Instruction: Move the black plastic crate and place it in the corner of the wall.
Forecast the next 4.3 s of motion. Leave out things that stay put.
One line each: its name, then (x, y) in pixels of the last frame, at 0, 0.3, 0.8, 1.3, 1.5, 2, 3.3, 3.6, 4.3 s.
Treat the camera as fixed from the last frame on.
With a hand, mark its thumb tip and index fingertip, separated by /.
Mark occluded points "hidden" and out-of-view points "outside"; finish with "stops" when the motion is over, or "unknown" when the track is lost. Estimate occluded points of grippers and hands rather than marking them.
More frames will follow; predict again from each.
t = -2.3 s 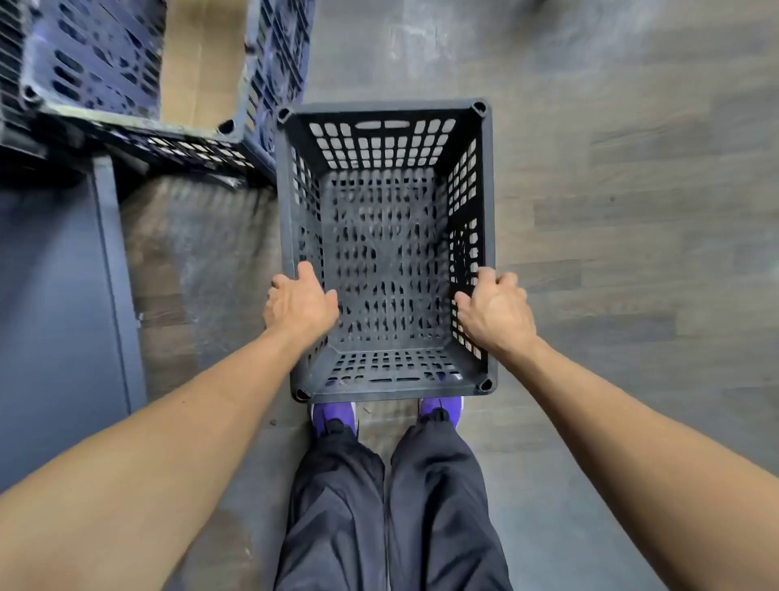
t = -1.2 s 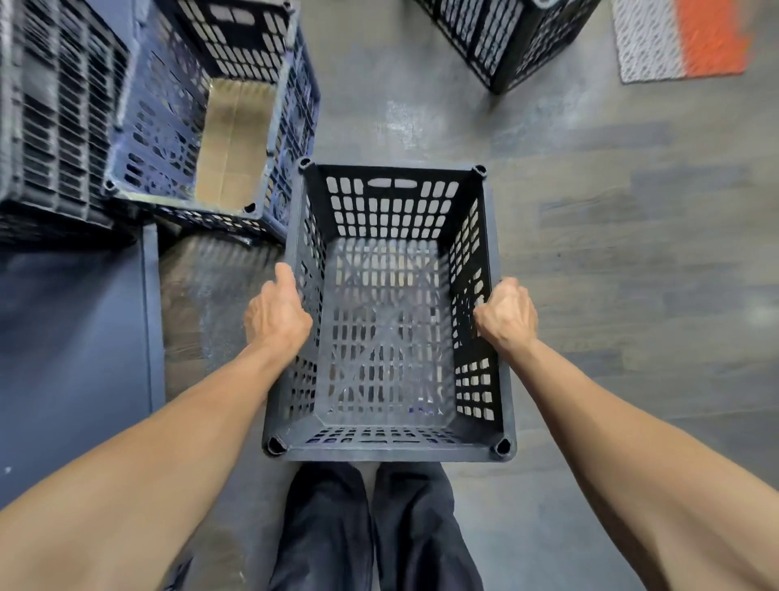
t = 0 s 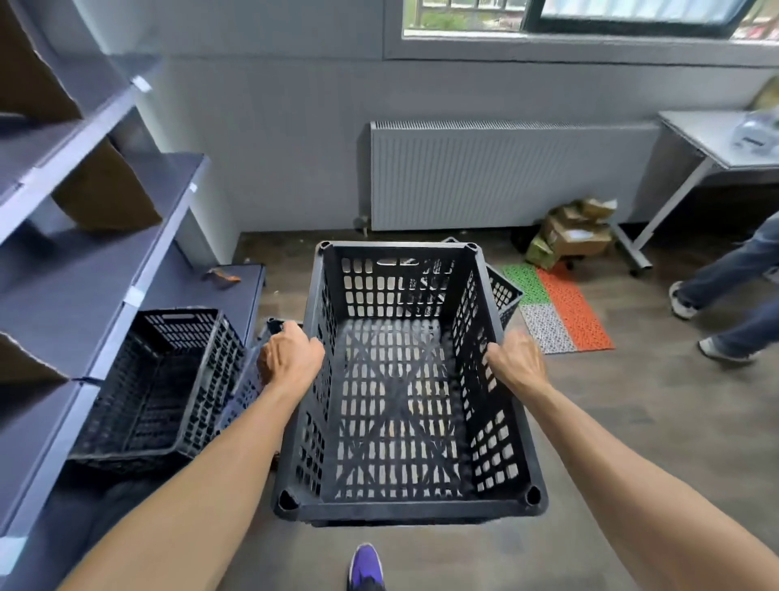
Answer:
black plastic crate: (404, 384) (399, 349) (425, 291) (427, 236) (412, 221) (376, 185) (349, 131) (325, 124) (301, 119)
left hand: (309, 339)/(295, 340) (302, 298)/(290, 299) (331, 248)/(320, 249) (341, 206)/(331, 209) (333, 194)/(326, 200) (310, 162)/(300, 166) (291, 130)/(285, 134) (271, 124)/(266, 126) (259, 127)/(253, 133)
right hand: (505, 349)/(504, 353) (500, 310)/(498, 311) (500, 242)/(501, 244) (489, 196)/(491, 197) (473, 186)/(473, 188) (434, 159)/(433, 162) (384, 108)/(382, 110) (358, 104)/(356, 108) (315, 100)/(316, 108)

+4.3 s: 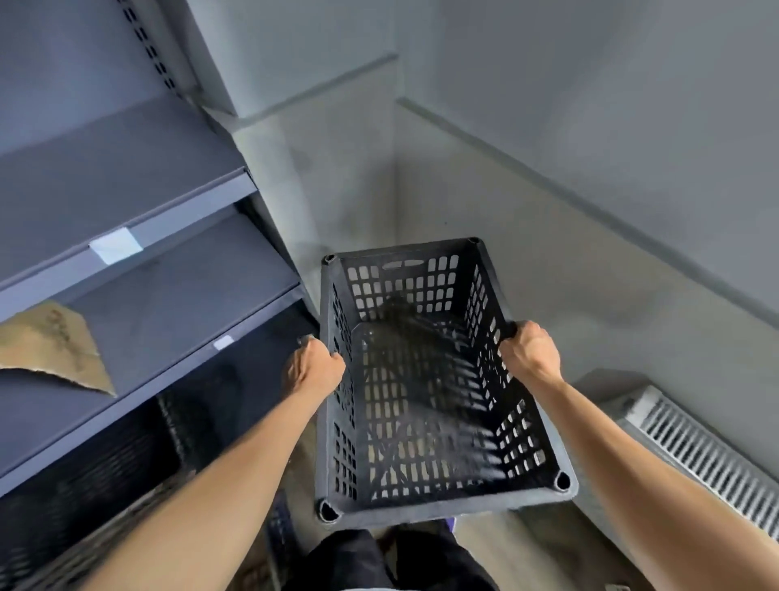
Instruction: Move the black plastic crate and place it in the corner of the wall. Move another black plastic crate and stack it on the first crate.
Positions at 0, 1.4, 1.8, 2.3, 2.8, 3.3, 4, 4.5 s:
black plastic crate: (428, 384) (427, 394) (419, 397) (417, 393) (414, 385) (410, 373) stops
left hand: (333, 353)/(318, 355) (388, 384)/(376, 390) (386, 388)/(375, 392) (391, 390)/(378, 394) (404, 383)/(390, 378) (413, 385)/(408, 373) (513, 571)/(515, 549) outside
right hand: (512, 349)/(508, 350) (469, 351)/(469, 337) (458, 355)/(460, 336) (450, 358)/(456, 341) (446, 362)/(448, 350) (452, 387)/(456, 379) outside outside

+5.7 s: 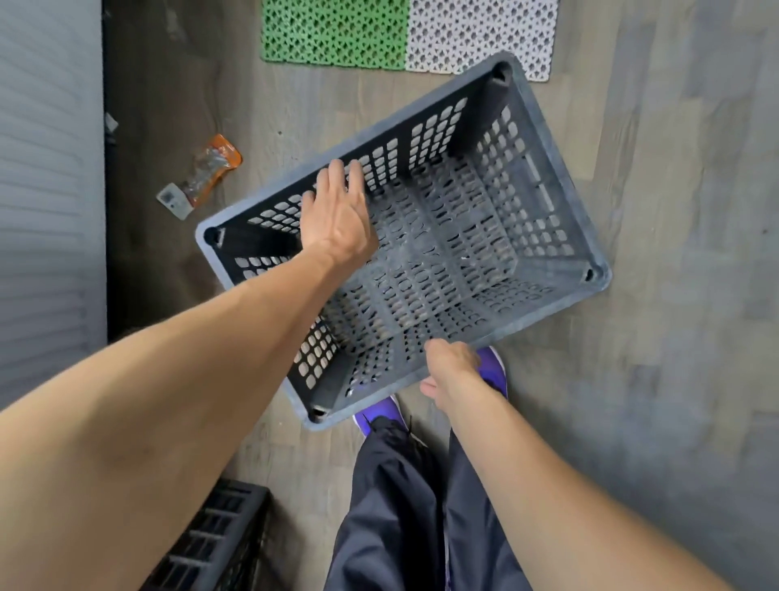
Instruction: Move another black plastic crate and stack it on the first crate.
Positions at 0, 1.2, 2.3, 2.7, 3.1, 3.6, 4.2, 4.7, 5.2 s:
gray-black plastic crate: (408, 250) (361, 270) (144, 529) outside outside outside outside outside outside
left hand: (343, 205)/(347, 157) (155, 243)/(130, 230) outside outside unknown
right hand: (433, 353)/(445, 352) (473, 311)/(492, 300) unknown

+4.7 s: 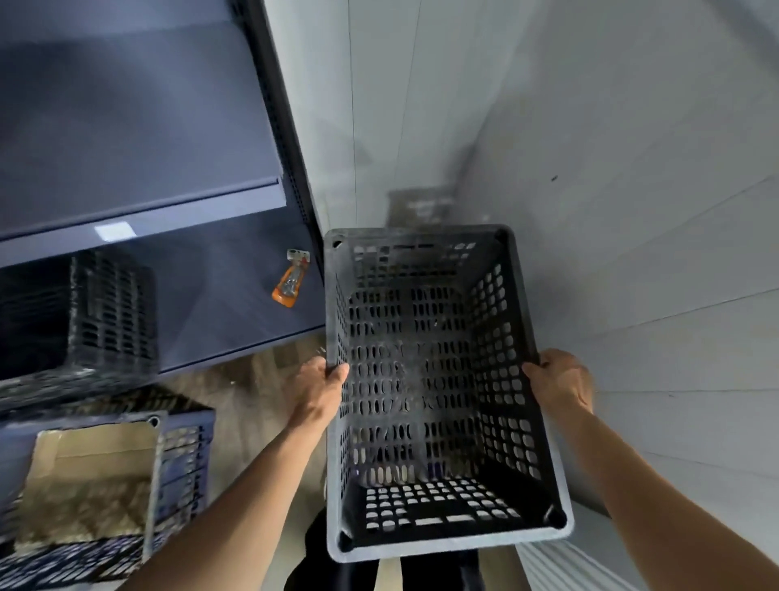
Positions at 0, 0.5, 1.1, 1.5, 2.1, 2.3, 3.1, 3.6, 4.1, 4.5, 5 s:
gray-black plastic crate: (432, 390) (429, 367) (425, 368) (429, 367) (425, 366) (426, 365) (430, 351) (454, 319) stops
left hand: (342, 359)/(330, 381) (359, 341)/(345, 357) (356, 342)/(350, 356) (359, 348)/(356, 363) (353, 347)/(349, 362) (353, 345)/(346, 362) (362, 383)/(350, 394) (350, 446)/(341, 445) (338, 547)/(330, 533) (373, 569)/(373, 516) (370, 494)/(371, 516)
right hand: (527, 361)/(531, 368) (524, 338)/(527, 345) (524, 337)/(524, 342) (525, 334)/(529, 337) (525, 341)/(530, 335) (525, 336)/(531, 334) (495, 383)/(508, 354) (390, 456)/(400, 444) (368, 514)/(377, 499) (371, 522)/(388, 498) (375, 526)/(393, 504)

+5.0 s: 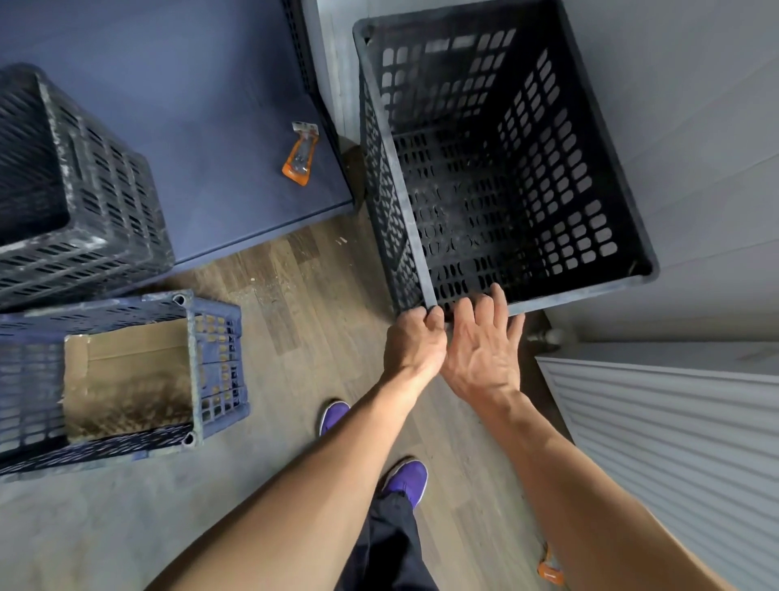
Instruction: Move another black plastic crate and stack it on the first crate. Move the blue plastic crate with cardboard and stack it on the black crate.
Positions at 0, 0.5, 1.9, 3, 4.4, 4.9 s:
left hand: (434, 303)/(436, 329) (480, 287)/(481, 306) (411, 358)/(404, 345) (96, 526)/(109, 509) (107, 447)/(96, 468) (93, 463)/(74, 473)
right hand: (447, 322)/(458, 318) (487, 299)/(501, 299) (417, 360)/(444, 312) (124, 511)/(146, 471) (134, 349)/(132, 328) (135, 335)/(119, 297)

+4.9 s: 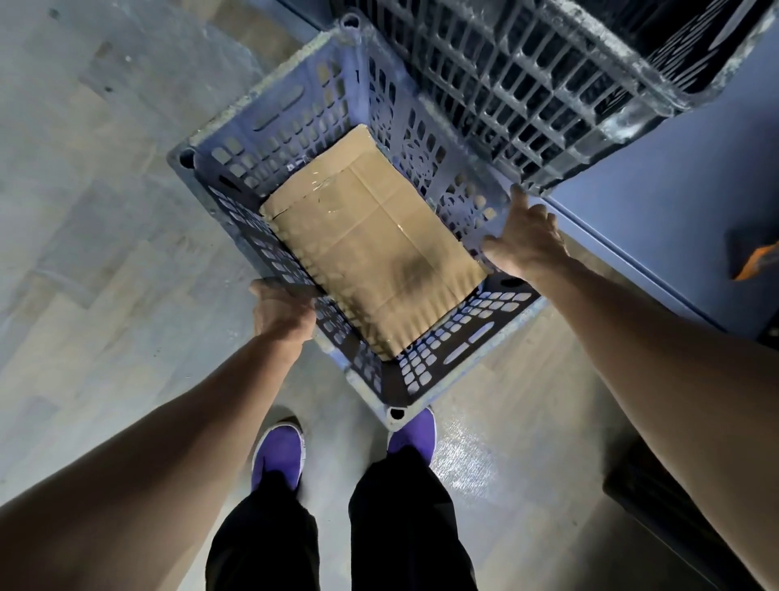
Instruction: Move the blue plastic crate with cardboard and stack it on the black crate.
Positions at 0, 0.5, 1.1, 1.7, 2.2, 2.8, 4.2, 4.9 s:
blue plastic crate with cardboard: (359, 225) (356, 325) (322, 449) outside hidden hidden hidden outside
left hand: (300, 303)/(279, 292) (228, 334)/(216, 331) outside unknown
right hand: (480, 244)/(513, 188) (480, 312)/(506, 304) outside unknown

